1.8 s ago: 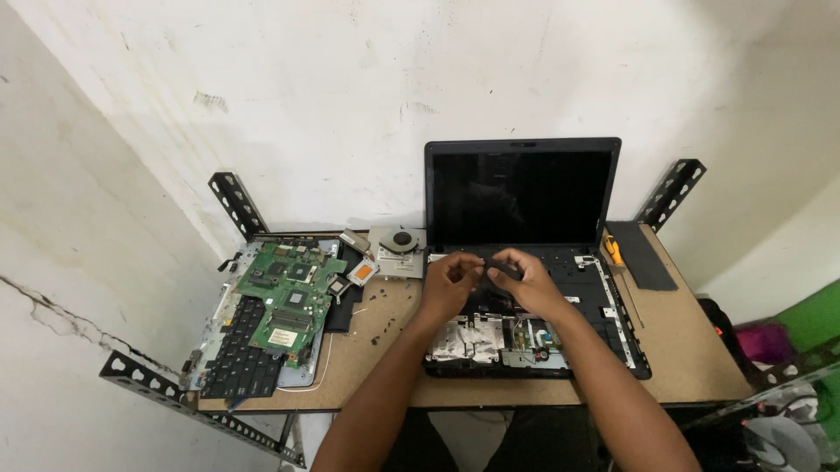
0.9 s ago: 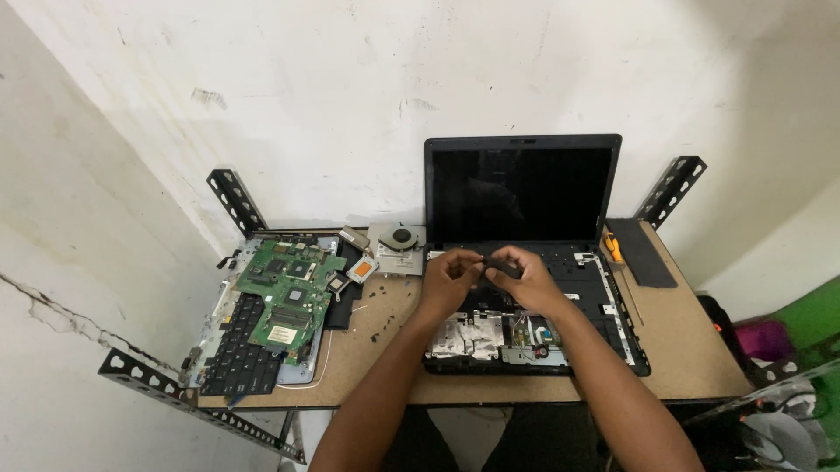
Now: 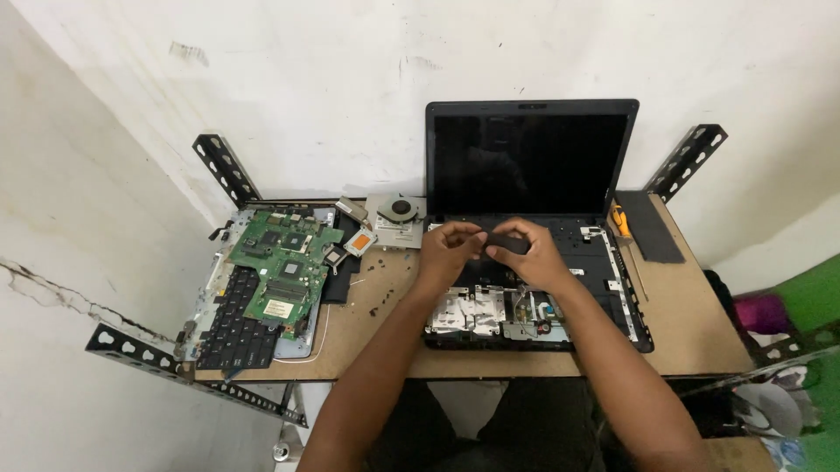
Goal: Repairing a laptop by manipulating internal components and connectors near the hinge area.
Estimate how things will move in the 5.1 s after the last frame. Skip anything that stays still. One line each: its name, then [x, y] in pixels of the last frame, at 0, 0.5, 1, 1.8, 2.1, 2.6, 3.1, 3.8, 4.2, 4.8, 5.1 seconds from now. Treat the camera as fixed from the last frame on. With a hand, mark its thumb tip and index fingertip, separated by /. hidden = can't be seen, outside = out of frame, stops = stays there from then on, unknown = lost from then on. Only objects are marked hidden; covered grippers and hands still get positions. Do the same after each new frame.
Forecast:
black tape roll: [508, 244] [522, 223] [509, 239] [506, 241] [508, 241] [504, 240] [506, 238] [509, 241] [504, 240] [513, 234] [519, 218]
right hand: [486, 248]/[491, 234] [508, 219]/[514, 211] [490, 238]/[491, 230] [491, 239]/[486, 231] [494, 241]/[488, 235] [491, 244]/[489, 229] [490, 245]/[490, 226] [494, 246]/[493, 229] [491, 244]/[492, 226] [498, 239]/[500, 222] [513, 217]/[512, 207]

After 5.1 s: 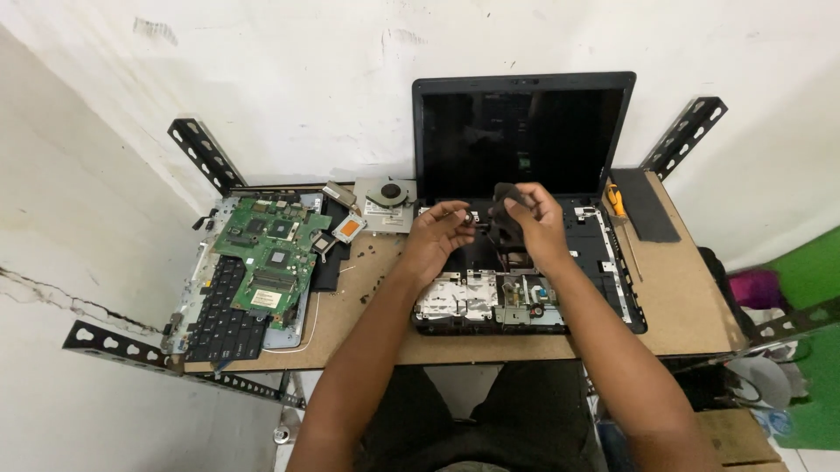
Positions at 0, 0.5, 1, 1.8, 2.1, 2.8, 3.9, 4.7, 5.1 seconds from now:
black tape roll: [512, 201] [508, 212] [497, 223] [498, 222] [502, 210] [499, 226] stops
thin red and black wire: [470, 243] [477, 246] [472, 255] [475, 255] [474, 253] [479, 262] stops
left hand: [464, 213]/[468, 205] [466, 215]/[463, 207] [476, 230]/[471, 211] [471, 220]/[458, 219] [469, 218]/[455, 217] [478, 229]/[463, 226] [474, 224]/[454, 225] [478, 227]/[459, 227] [476, 231]/[459, 232]
right hand: [506, 200]/[505, 189] [495, 216]/[507, 202] [480, 222]/[485, 211] [488, 214]/[486, 211] [500, 205]/[496, 200] [487, 224]/[482, 214] stops

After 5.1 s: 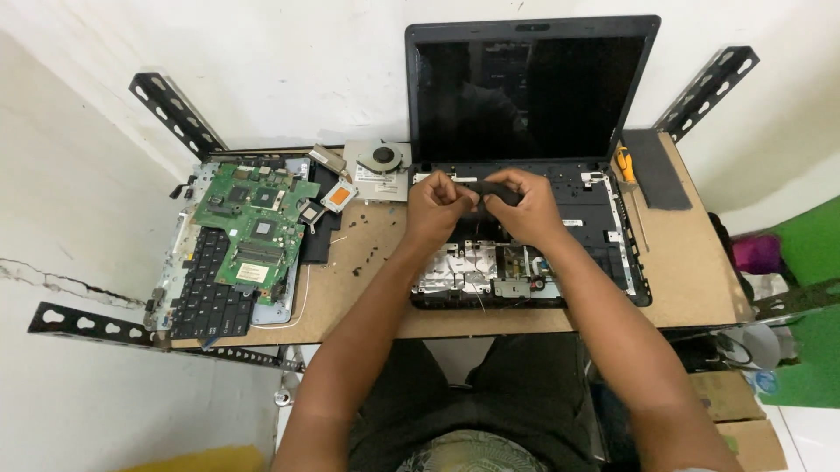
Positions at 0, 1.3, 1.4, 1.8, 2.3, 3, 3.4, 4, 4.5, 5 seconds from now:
right hand: [489, 196]/[479, 183] [491, 190]/[488, 179] [491, 190]/[489, 175] [485, 189]/[488, 169] [495, 169]/[486, 168] [503, 167]/[490, 166] [489, 184]/[478, 183] [483, 181]/[483, 172] [499, 173]/[490, 169] [490, 182]/[480, 182]

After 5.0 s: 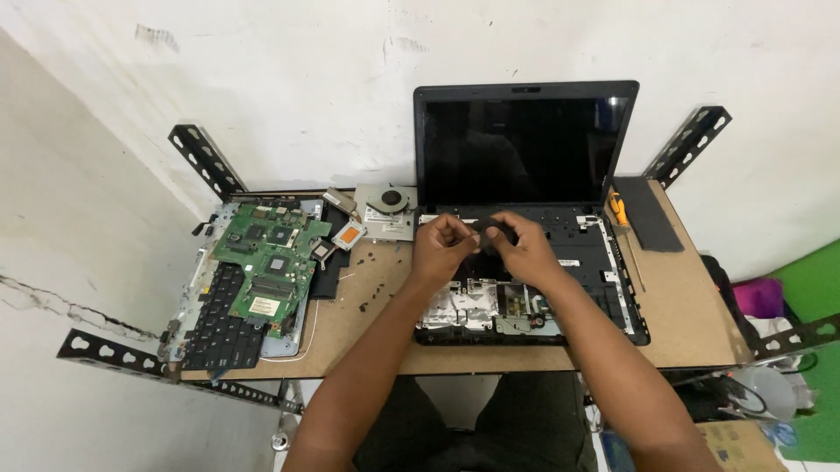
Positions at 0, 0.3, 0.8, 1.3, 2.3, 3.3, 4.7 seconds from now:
left hand: [480, 238]/[468, 235] [482, 240]/[468, 236] [474, 231]/[466, 229] [481, 236]/[468, 229] [476, 231]/[466, 226] [488, 248]/[489, 225] [476, 224]/[481, 222]

